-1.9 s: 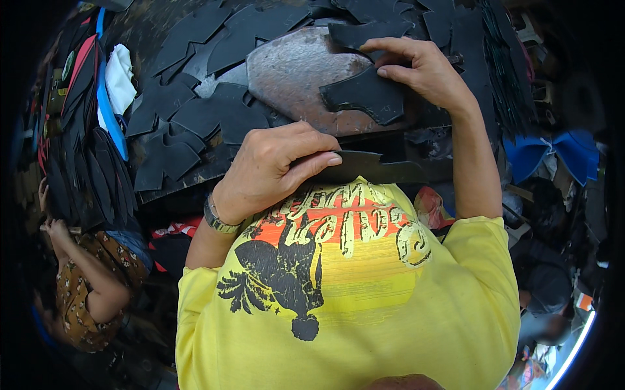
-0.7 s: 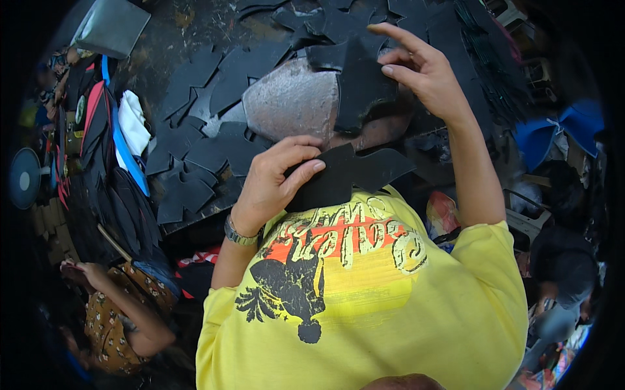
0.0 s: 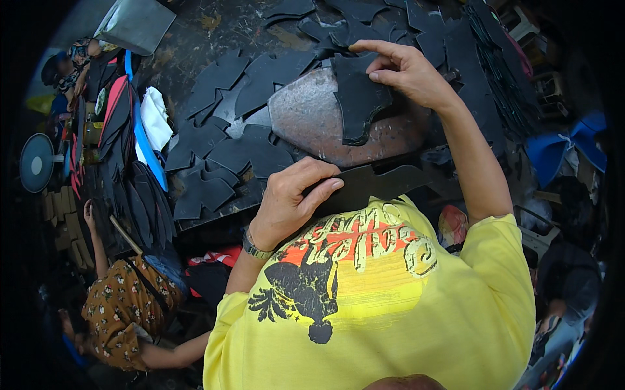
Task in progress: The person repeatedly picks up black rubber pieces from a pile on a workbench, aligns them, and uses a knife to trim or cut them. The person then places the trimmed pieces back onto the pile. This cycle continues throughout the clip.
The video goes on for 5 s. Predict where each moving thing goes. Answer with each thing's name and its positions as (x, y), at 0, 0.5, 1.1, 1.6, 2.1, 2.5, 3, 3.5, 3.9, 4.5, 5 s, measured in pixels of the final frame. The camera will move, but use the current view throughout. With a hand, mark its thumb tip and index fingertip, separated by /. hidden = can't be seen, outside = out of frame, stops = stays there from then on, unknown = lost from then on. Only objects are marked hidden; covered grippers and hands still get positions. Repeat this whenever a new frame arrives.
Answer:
large winged black rubber piece: (359, 185) (360, 186) (360, 185) (361, 180) (373, 185) (370, 179) (368, 177) (367, 177) (361, 171) (351, 175) (354, 170)
small pointed black rubber piece: (359, 102) (357, 107) (358, 115) (363, 123) (370, 122) (374, 120) (372, 119) (372, 121) (371, 111) (371, 105) (371, 105)
small pointed black rubber piece: (356, 63) (354, 66) (347, 74) (362, 74) (368, 70) (361, 72) (383, 64) (404, 57) stops
left hand: (338, 185)/(335, 174) (338, 185)/(334, 174) (338, 184)/(335, 173) (336, 183)/(330, 172) (357, 180)/(350, 168) (355, 166)/(347, 152) (357, 162)/(349, 149) (353, 164)/(346, 150) (345, 165)/(340, 154) (318, 165)/(315, 160) (323, 165)/(321, 160)
right hand: (371, 76)/(351, 49) (367, 82)/(347, 57) (360, 87)/(337, 69) (380, 92)/(362, 61) (386, 83)/(368, 47) (362, 74)/(331, 54) (391, 60)/(382, 20) (382, 112)/(368, 79) (390, 99)/(381, 68) (403, 108)/(400, 85) (384, 158)/(385, 162)

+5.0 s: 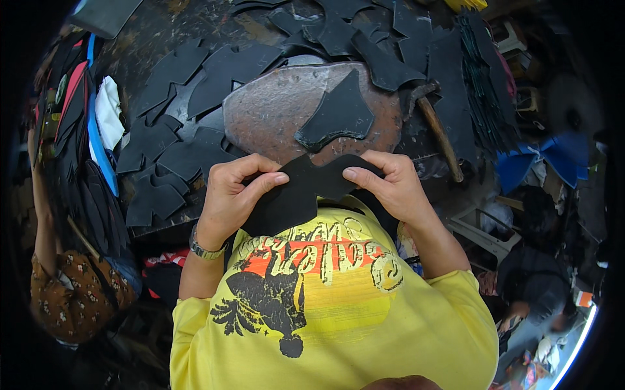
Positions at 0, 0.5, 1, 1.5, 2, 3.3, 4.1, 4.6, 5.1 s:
large winged black rubber piece: (312, 182) (314, 186) (312, 173) (313, 164) (313, 165) (310, 168) (314, 167) (313, 168) (312, 140)
small pointed black rubber piece: (339, 114) (339, 114) (339, 114) (339, 114) (339, 114) (340, 107) (346, 91) (349, 91) (362, 97)
left hand: (279, 177)/(278, 170) (287, 184)/(286, 161) (294, 174)/(299, 149) (296, 165)/(302, 140) (298, 164)/(302, 143) (318, 142)/(319, 108) (330, 135)/(310, 60) (324, 138)/(312, 62) (311, 128)/(321, 75)
right hand: (346, 172)/(346, 174) (348, 168)/(350, 154) (345, 150)/(340, 111) (344, 140)/(340, 100) (344, 139)/(337, 102) (345, 139)/(345, 96) (344, 142)/(400, 93) (345, 138)/(358, 109) (436, 136)/(441, 105)

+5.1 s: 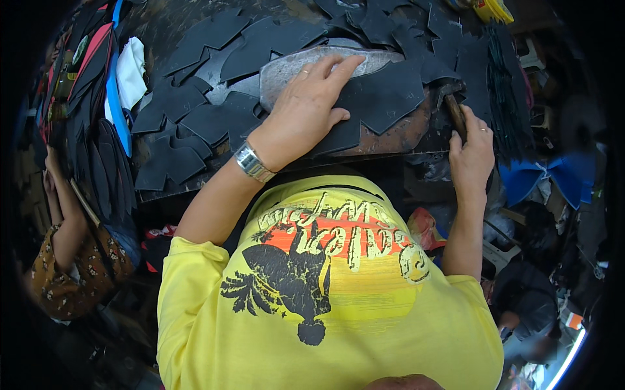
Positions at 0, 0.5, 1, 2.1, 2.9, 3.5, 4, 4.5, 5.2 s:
large winged black rubber piece: (346, 119) (344, 112) (345, 112) (304, 124) (304, 129) (299, 127) (340, 90) hidden hidden
small pointed black rubber piece: (395, 86) (393, 76) (390, 66) (368, 90) (374, 85) (375, 88) (406, 65) hidden hidden
wooden-handled claw hammer: (456, 115) (489, 88) (389, 81) (443, 94) (371, 115) (367, 155) (363, 150) (370, 147) (380, 143)
left hand: (344, 108)/(363, 58) (342, 152)/(348, 110) (344, 146)/(345, 109) (301, 154)/(299, 105) (306, 151)/(302, 113) (284, 146)/(295, 104) (318, 97)/(313, 68) (345, 125)/(370, 116) (327, 143)/(343, 138)
right hand: (458, 133)/(465, 105) (468, 110)/(470, 92) (389, 93)/(390, 81) (435, 118)/(436, 92) (370, 136)/(365, 109) (370, 175)/(360, 141) (384, 164)/(383, 145) (392, 140)/(383, 115) (458, 104)/(480, 97)

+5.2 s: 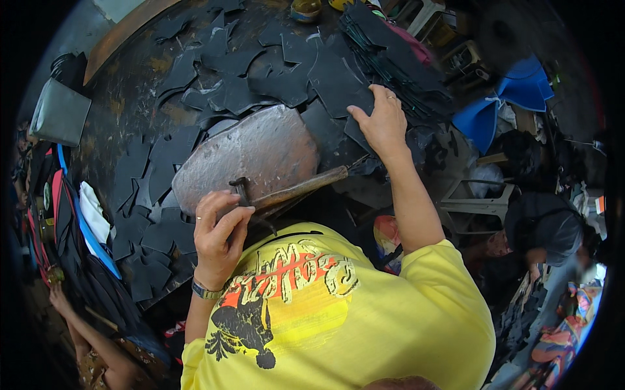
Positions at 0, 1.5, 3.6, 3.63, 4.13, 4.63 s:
wooden-handled claw hammer: (288, 192) (288, 192) (264, 167) (264, 168) (256, 169) (351, 110)
pair of large black rubber pieces with teal backing: (132, 166) (132, 166) (132, 166) (132, 166) (137, 153) (108, 162)
left hand: (242, 218)/(247, 210) (252, 232)/(252, 223) (140, 198)/(112, 185) (143, 195)/(113, 180) (146, 181)/(117, 160) (117, 174)/(98, 157)
right hand: (352, 108)/(371, 87) (404, 45)/(404, 30) (278, 166)/(257, 151) (278, 166)/(258, 151) (275, 166)/(254, 150) (356, 115)/(347, 94)

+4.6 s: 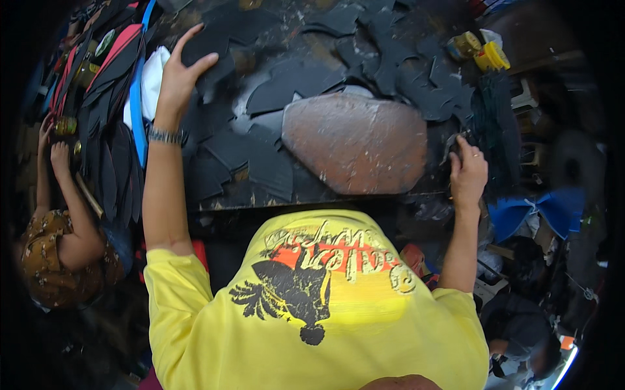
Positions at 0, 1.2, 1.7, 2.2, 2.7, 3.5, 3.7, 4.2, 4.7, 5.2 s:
wooden-handled claw hammer: (456, 151) hidden hidden hidden hidden (459, 188) stops
pair of large black rubber pieces with teal backing: (223, 41) (364, 138) (364, 140) (365, 139) (244, 74) (213, 131) (215, 130) (234, 127) (269, 119) (342, 153)
stack of small black rubber pieces: hidden outside outside outside (358, 72) (335, 127) (345, 118) stops
few small black rubber pieces: hidden hidden hidden hidden hidden (367, 86) (382, 96) (409, 102) (405, 104) (400, 108)
left hand: (218, 59)/(207, 31) (330, 168)/(340, 148) (332, 169)/(342, 148) (329, 167)/(343, 143) (242, 114)/(231, 94) (211, 161)/(201, 142) (211, 163)/(203, 144) (221, 157)/(213, 137) (242, 157)/(235, 137) (311, 170)/(310, 147)
right hand: (453, 156)/(458, 137) outside outside outside (369, 98)/(372, 64) (374, 98)/(371, 85) (392, 96)/(390, 80) (420, 99)/(421, 81) (420, 99)/(419, 87) (411, 125)/(415, 93)

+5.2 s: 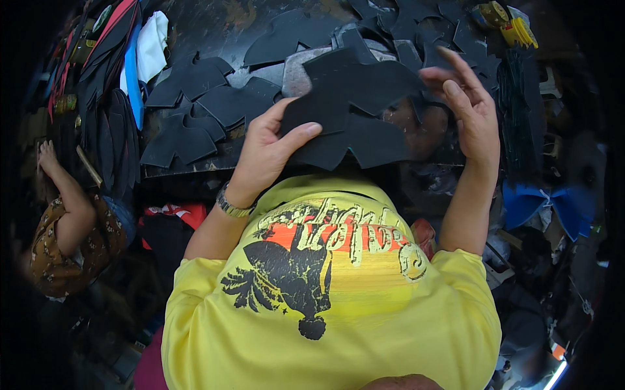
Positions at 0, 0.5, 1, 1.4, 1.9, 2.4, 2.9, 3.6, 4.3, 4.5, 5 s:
pair of large black rubber pieces with teal backing: (350, 109) (411, 131) (498, 85) hidden hidden hidden hidden hidden hidden hidden hidden
stack of small black rubber pieces: (353, 47) (353, 47) (353, 47) (353, 47) (365, 61) (354, 72) stops
large winged black rubber piece: hidden hidden hidden (350, 149) (346, 168) (336, 169) (337, 170) (329, 149) (331, 150) (326, 152) (337, 161)
small curved black rubber piece: (347, 97) (347, 97) (347, 97) (347, 97) (346, 84) (382, 122) (371, 115) stops
left hand: (315, 128)/(315, 102) (348, 149)/(353, 106) (334, 91)/(339, 57) (337, 155)/(338, 133) (331, 168)/(334, 152) (330, 153)/(329, 140) (324, 151)/(324, 137) (316, 138)/(325, 123) (320, 137)/(328, 121) (313, 140)/(322, 122) (318, 144)/(330, 127)
right hand: (432, 86)/(437, 52) (447, 127)/(446, 97) (517, 110)/(515, 99) (397, 110)/(395, 73) (407, 89)/(412, 57) (427, 112)/(416, 82) (403, 130)/(411, 117) (369, 139)/(378, 141) (370, 137)/(377, 137) (369, 136)/(375, 136) (377, 139)/(381, 140)

